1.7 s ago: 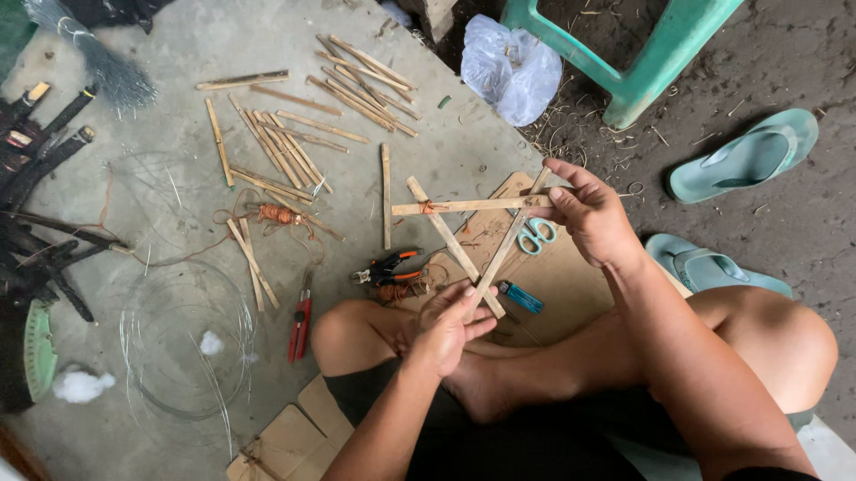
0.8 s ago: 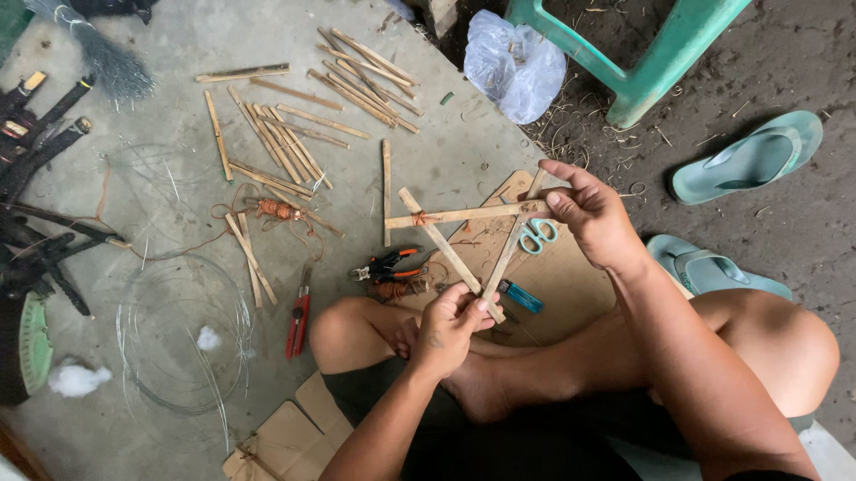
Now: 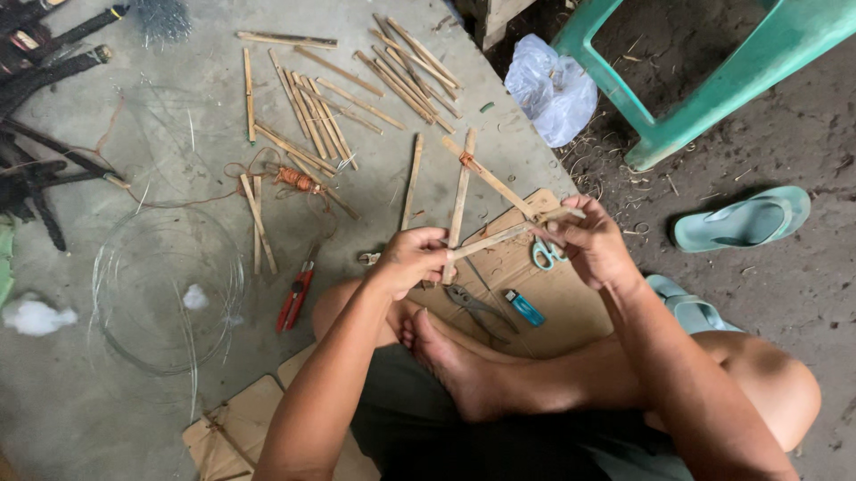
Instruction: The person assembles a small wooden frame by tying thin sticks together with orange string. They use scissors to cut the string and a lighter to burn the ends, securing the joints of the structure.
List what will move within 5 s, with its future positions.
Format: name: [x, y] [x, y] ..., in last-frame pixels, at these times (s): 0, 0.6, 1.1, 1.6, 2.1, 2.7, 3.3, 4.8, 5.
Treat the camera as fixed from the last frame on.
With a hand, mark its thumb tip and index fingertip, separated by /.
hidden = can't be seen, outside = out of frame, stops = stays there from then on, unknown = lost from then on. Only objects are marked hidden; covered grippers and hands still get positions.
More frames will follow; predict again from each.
triangular wooden stick frame tied with orange string: [484, 214] [471, 239] [470, 252] [468, 251] [465, 254] [457, 261] [534, 249] [479, 244] [487, 213]
left hand: [450, 253]/[453, 235] [461, 296]/[465, 278] [458, 310]/[458, 285] [457, 310]/[455, 285] [457, 311]/[453, 284] [455, 311]/[450, 281] [519, 312]/[518, 284] [475, 295]/[448, 250] [448, 257]/[418, 220]
right hand: [556, 227]/[565, 201] [551, 220]/[549, 185] [551, 231]/[552, 198] [564, 234]/[560, 197] [556, 223]/[545, 195] [544, 238]/[541, 192] [645, 232]/[633, 201] [559, 209]/[551, 187] [565, 224]/[567, 206]

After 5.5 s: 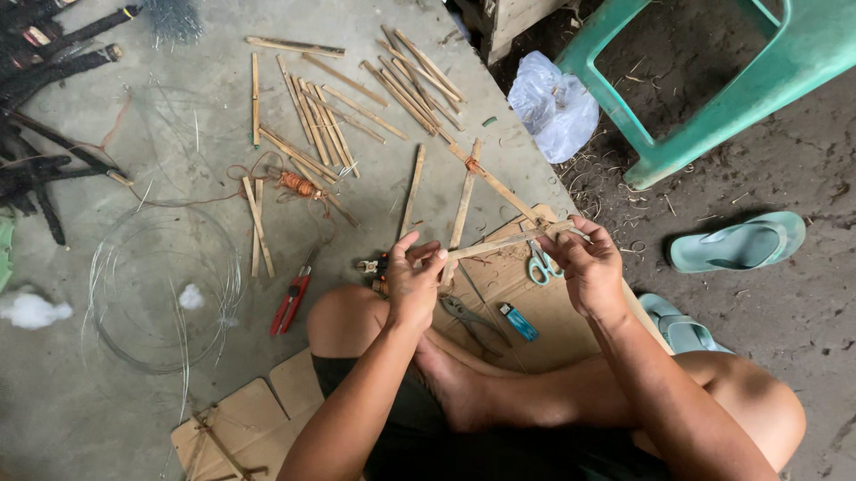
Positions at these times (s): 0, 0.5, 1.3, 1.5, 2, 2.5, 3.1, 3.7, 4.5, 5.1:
triangular wooden stick frame tied with orange string: [488, 218] [488, 216] [488, 218] [487, 218] [485, 218] [486, 218] [485, 218] [481, 221] [483, 226] [482, 239]
left hand: [442, 252]/[418, 232] [440, 251]/[421, 232] [440, 252]/[422, 235] [439, 253]/[422, 235] [438, 252]/[421, 234] [436, 253]/[420, 236] [436, 253]/[419, 236] [436, 254]/[426, 238] [442, 264]/[445, 251] [463, 293]/[458, 278]

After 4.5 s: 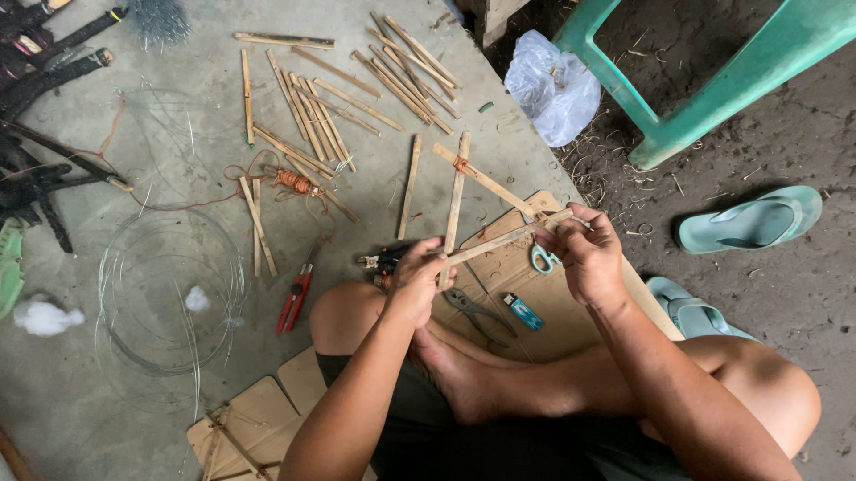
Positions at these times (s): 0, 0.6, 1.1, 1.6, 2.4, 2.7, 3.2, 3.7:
left hand: [445, 256]/[448, 242] [466, 284]/[461, 269] [457, 269]/[467, 261] [439, 244]/[435, 233] [421, 234]/[414, 249] [419, 246]/[412, 249] stops
right hand: [565, 236]/[575, 209] [573, 224]/[573, 200] [565, 223]/[571, 200] [559, 234]/[570, 210] [540, 237]/[550, 222] [544, 231]/[543, 226] [553, 232]/[545, 224] [543, 233]/[537, 224]

